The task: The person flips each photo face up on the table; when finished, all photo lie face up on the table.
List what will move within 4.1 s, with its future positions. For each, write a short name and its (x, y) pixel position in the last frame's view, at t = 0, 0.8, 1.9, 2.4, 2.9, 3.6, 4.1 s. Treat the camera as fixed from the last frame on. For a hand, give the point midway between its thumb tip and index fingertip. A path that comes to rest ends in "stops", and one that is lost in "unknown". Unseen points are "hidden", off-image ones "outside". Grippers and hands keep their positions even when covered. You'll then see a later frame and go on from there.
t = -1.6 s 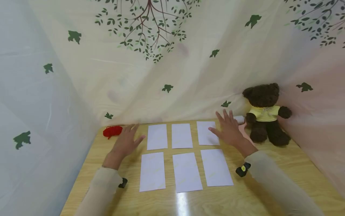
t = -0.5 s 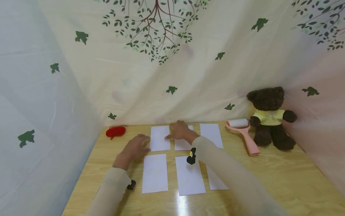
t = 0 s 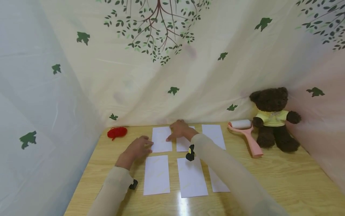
left hand: (153, 148) (152, 148) (152, 132) (149, 140) (168, 140) (179, 147) (179, 149)
right hand: (170, 135) (167, 123) (159, 132) (159, 140) (180, 129) (193, 135) (191, 131)

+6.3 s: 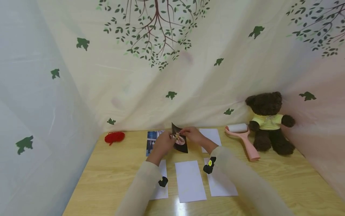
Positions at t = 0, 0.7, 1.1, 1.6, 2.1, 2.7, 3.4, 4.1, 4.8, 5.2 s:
photo of a sunset landscape: (211, 138) (211, 138) (211, 138) (211, 138) (209, 140) (209, 139) (208, 137) (209, 138) (204, 138) (204, 139)
left hand: (175, 138) (173, 147) (181, 143) (203, 149) (201, 151) (201, 153) (200, 153) (208, 131) (195, 139) (175, 149)
right hand: (182, 133) (183, 140) (205, 128) (215, 134) (213, 133) (211, 132) (213, 129) (210, 124) (206, 136) (206, 138)

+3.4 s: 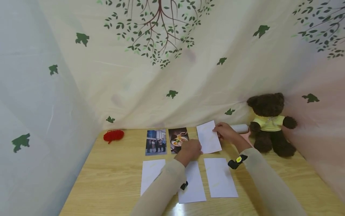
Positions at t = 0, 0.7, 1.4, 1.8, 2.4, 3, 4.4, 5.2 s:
family portrait photo: (151, 174) (151, 174) (151, 174) (151, 174) (151, 174) (153, 186) (155, 183) (154, 183)
left hand: (200, 153) (209, 131) (195, 139) (176, 149) (148, 183) (147, 187) (156, 175) (155, 169)
right hand: (214, 129) (211, 124) (207, 136) (207, 138) (173, 162) (163, 166) (163, 154) (159, 159)

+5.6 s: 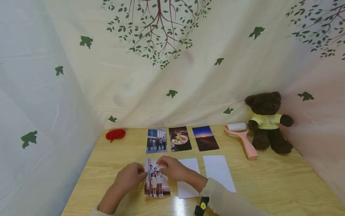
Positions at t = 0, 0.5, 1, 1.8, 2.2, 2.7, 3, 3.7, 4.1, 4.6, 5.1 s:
photo of silhouettes under pink sky: (188, 183) (188, 183) (188, 183) (188, 183) (188, 183) (188, 183) (191, 179) (191, 178) (191, 177) (190, 178) (187, 177)
left hand: (147, 175) (143, 177) (146, 177) (182, 182) (181, 185) (181, 185) (181, 185) (181, 187) (188, 181) (189, 163) (176, 171)
right hand: (158, 167) (159, 172) (183, 161) (196, 163) (197, 168) (194, 165) (196, 165) (195, 158) (193, 154) (188, 149) (182, 161)

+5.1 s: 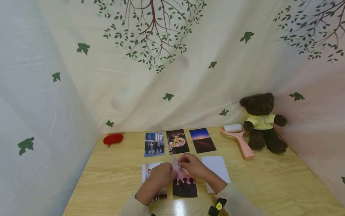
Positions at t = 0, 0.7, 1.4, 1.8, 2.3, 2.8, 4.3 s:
left hand: (174, 173) (179, 176) (209, 183) (209, 184) (208, 185) (209, 184) (203, 171)
right hand: (179, 163) (202, 155) (225, 158) (222, 159) (222, 158) (221, 153) (207, 157)

